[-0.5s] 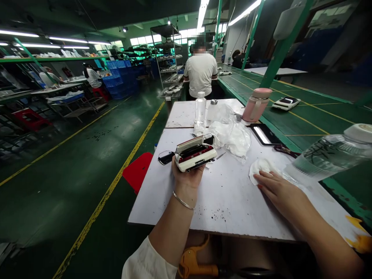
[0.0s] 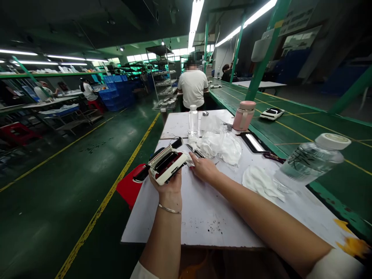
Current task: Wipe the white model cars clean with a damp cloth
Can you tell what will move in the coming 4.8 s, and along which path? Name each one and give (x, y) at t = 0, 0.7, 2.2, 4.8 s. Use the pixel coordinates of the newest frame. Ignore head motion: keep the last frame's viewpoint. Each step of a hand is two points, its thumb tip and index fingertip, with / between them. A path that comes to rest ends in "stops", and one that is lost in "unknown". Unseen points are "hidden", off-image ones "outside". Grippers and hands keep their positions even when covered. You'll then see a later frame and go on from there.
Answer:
white model car: (167, 164) (180, 166) hidden (184, 169)
small white wipe: (189, 159) (190, 152) (201, 154) (219, 192)
left hand: (150, 163)/(157, 151) (163, 162)/(172, 155) unknown
right hand: (190, 166)/(190, 158) (184, 155)/(182, 152) (205, 151)/(200, 152) (224, 179)/(219, 174)

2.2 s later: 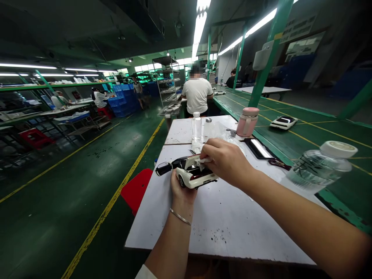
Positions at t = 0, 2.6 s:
small white wipe: (203, 160) (223, 199)
right hand: (207, 157)/(203, 159) (227, 185)/(222, 180)

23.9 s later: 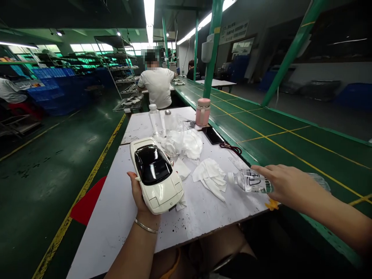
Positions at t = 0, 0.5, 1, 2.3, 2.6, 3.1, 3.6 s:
large clear water bottle: (264, 181) (251, 154) (240, 149) stops
large white cloth: (210, 177) (210, 177) (210, 177) (173, 191) (159, 210) (177, 199) (175, 197)
left hand: (129, 170)/(154, 153) (134, 170)/(160, 158) (132, 169)/(159, 156) (133, 169)/(161, 158) (135, 168)/(161, 158) (130, 170)/(157, 156) (130, 169)/(155, 154)
right hand: (275, 185)/(253, 168) (242, 158)/(246, 143) unknown

